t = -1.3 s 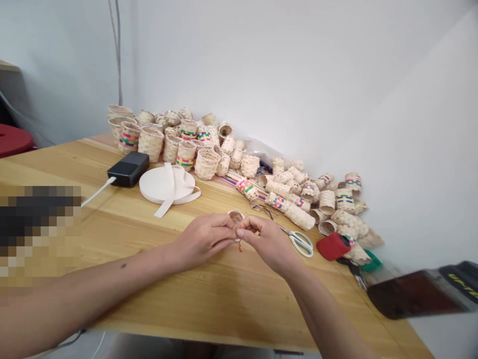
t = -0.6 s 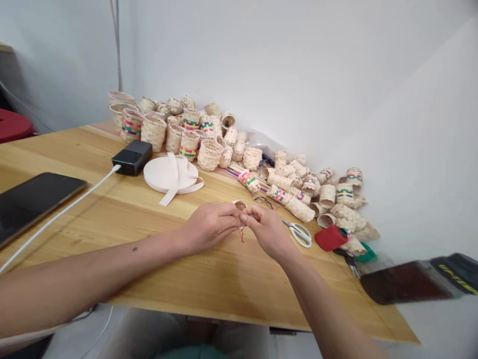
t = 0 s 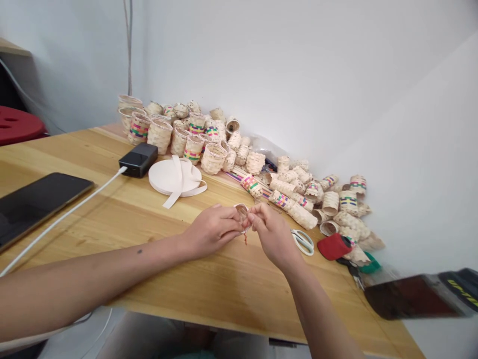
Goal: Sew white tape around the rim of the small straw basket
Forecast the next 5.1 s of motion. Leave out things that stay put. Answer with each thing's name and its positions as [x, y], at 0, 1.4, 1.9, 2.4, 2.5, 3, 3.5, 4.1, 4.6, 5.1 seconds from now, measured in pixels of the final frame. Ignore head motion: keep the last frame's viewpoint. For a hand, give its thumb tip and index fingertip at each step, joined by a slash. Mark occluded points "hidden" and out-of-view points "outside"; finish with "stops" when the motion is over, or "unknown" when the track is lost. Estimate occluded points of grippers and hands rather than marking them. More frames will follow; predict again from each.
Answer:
small straw basket with white-taped rim: [239, 215] [238, 231] [240, 232] [237, 231] [237, 232] [235, 233] [234, 233] [234, 232] [236, 231] [241, 228]
needle with red thread: [246, 232] [250, 233] [252, 236] [249, 235] [248, 236] [244, 236] [244, 238] hidden hidden [260, 231]
left hand: [244, 230]/[243, 235] [246, 237]/[251, 231] [240, 230]/[247, 229] [238, 228]/[234, 235] [237, 227]/[233, 235] [239, 229]/[239, 233] [237, 230]/[238, 235] [241, 230]/[240, 238] [241, 227]/[244, 230] [242, 229]/[245, 234]
right hand: [250, 216]/[248, 220] [255, 237]/[248, 235] [257, 237]/[250, 237] [255, 240]/[248, 238] [253, 241]/[246, 239] [251, 237]/[242, 239] [252, 238]/[240, 236] [247, 239]/[239, 236] [248, 234]/[239, 236] [263, 240]/[255, 236]

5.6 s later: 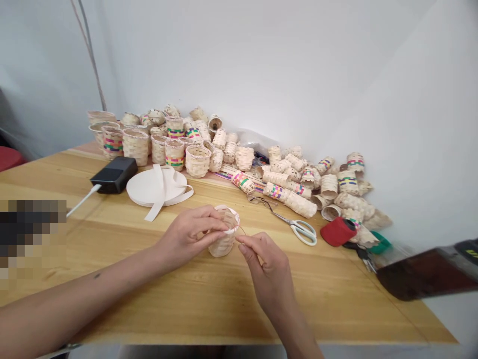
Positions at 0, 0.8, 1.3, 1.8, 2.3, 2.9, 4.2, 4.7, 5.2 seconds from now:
small straw basket with white-taped rim: [223, 232] [222, 233] [224, 225] [224, 223] [224, 222] [223, 232] [222, 219] [222, 218] [225, 222]
left hand: [224, 231]/[230, 232] [224, 233]/[230, 234] [225, 238]/[227, 243] [226, 235]/[226, 240] [226, 234]/[228, 238] [222, 222]/[231, 221] [223, 230]/[222, 236] [222, 230]/[221, 236] [225, 237]/[227, 240]
right hand: [244, 245]/[233, 241] [240, 245]/[228, 244] [240, 251]/[229, 255] [236, 247]/[226, 245] [235, 243]/[230, 241] [241, 244]/[230, 237] [238, 245]/[228, 244] [236, 239]/[234, 232] [241, 229]/[234, 225]

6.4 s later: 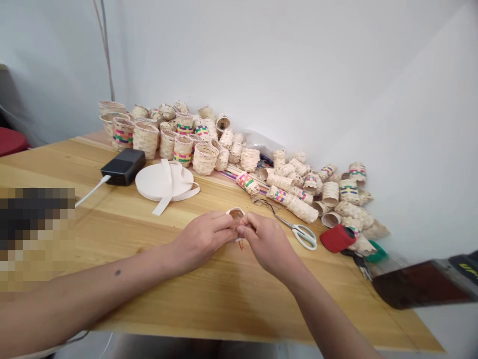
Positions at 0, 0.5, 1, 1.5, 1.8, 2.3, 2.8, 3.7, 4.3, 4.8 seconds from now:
small straw basket with white-taped rim: [235, 219] [232, 216] [229, 222] [227, 229] [228, 229] [228, 229] [230, 231] [231, 230] [233, 217] [234, 216]
needle with red thread: [240, 239] [239, 230] [225, 195] [244, 232] [240, 229] [239, 231] [241, 237] [241, 237] [239, 237] [241, 233]
right hand: [242, 228]/[242, 237] [241, 220]/[238, 218] [227, 190]/[226, 192] [248, 232]/[244, 238] [244, 233]/[236, 234] [244, 235]/[235, 235] [248, 245]/[240, 250] [248, 245]/[238, 247] [243, 243]/[237, 249] [243, 239]/[239, 236]

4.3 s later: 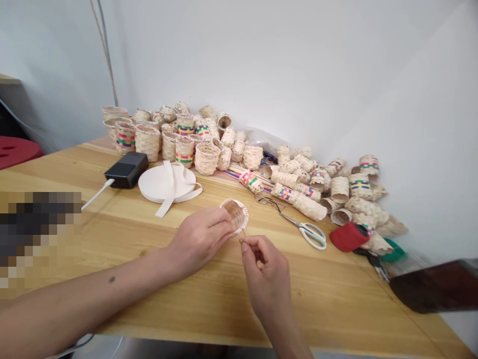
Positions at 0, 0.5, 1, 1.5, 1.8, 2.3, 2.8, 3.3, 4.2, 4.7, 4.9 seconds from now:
small straw basket with white-taped rim: [234, 217] [235, 217] [236, 219] [233, 219] [233, 220] [230, 217] [230, 219] [231, 215] [224, 226] [227, 230] [229, 231]
needle with red thread: [241, 238] [243, 234] [245, 237] [239, 244] [242, 248] [237, 237] [239, 236] [238, 214] [209, 191] [273, 219] [276, 220]
left hand: [236, 230]/[231, 238] [234, 230]/[231, 237] [237, 234]/[238, 237] [238, 241]/[235, 243] [241, 241]/[234, 248] [238, 235]/[233, 241] [240, 237]/[233, 243] [236, 229]/[238, 232] [229, 220]/[231, 226] [234, 226]/[234, 227] [236, 229]/[237, 233]
right hand: [246, 244]/[239, 250] [245, 241]/[241, 237] [250, 230]/[246, 225] [245, 234]/[241, 239] [246, 233]/[245, 246] [240, 230]/[238, 238] [243, 226]/[240, 228] [238, 207]/[239, 203] [220, 187]/[211, 183] [287, 202]/[290, 199] [292, 207]/[294, 204]

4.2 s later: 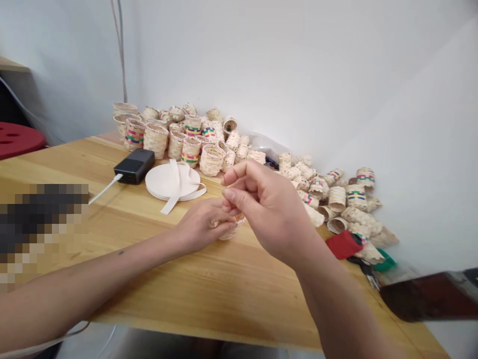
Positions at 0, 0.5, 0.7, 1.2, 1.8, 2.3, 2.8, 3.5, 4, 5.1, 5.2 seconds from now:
small straw basket with white-taped rim: [230, 226] [232, 230] [235, 231] [236, 232] [235, 232] [230, 231] [224, 238] [225, 234] [224, 232] [235, 231] [234, 230]
needle with red thread: [225, 192] [278, 222] [281, 223] [285, 216] [311, 208] [257, 208] [240, 218] [241, 216] [245, 214] [283, 246] [281, 250]
left hand: [235, 221]/[236, 227] [239, 226]/[239, 227] [242, 230]/[242, 233] [241, 235]/[245, 239] [238, 231]/[244, 236] [239, 214]/[246, 189] [243, 221]/[253, 213] [242, 221]/[238, 229] [243, 216]/[237, 225] [242, 232]/[244, 235] [242, 230]/[243, 233]
right hand: [234, 190]/[227, 186] [293, 207]/[295, 205] [297, 212]/[298, 209] [300, 208]/[303, 209] [323, 204]/[325, 203] [261, 209]/[253, 205] [245, 214]/[237, 211] [244, 211]/[247, 224] [246, 212]/[241, 217] [295, 239]/[289, 231] [293, 246]/[293, 234]

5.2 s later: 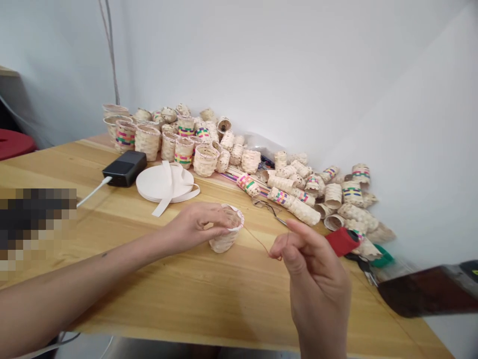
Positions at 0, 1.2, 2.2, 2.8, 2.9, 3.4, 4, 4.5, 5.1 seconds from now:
small straw basket with white-taped rim: [226, 230] [229, 229] [234, 226] [235, 225] [233, 226] [232, 227] [233, 227] [233, 225] [232, 221]
needle with red thread: [271, 249] [243, 234] [240, 241] [241, 242] [240, 241] [240, 246] [240, 242] [239, 243] [239, 236]
left hand: [233, 231]/[235, 234] [230, 227]/[238, 227] [234, 238]/[239, 242] [235, 238]/[239, 243] [234, 237]/[239, 241] [236, 249]/[232, 251] [237, 243]/[235, 246] [236, 241]/[234, 244] [236, 237]/[232, 245]
right hand: [283, 245]/[283, 232] [249, 239]/[240, 236] [244, 245]/[237, 248] [243, 242]/[245, 239] [248, 239]/[247, 232] [244, 242]/[243, 252] [244, 231]/[239, 236] [241, 233]/[238, 238] [240, 229]/[237, 234]

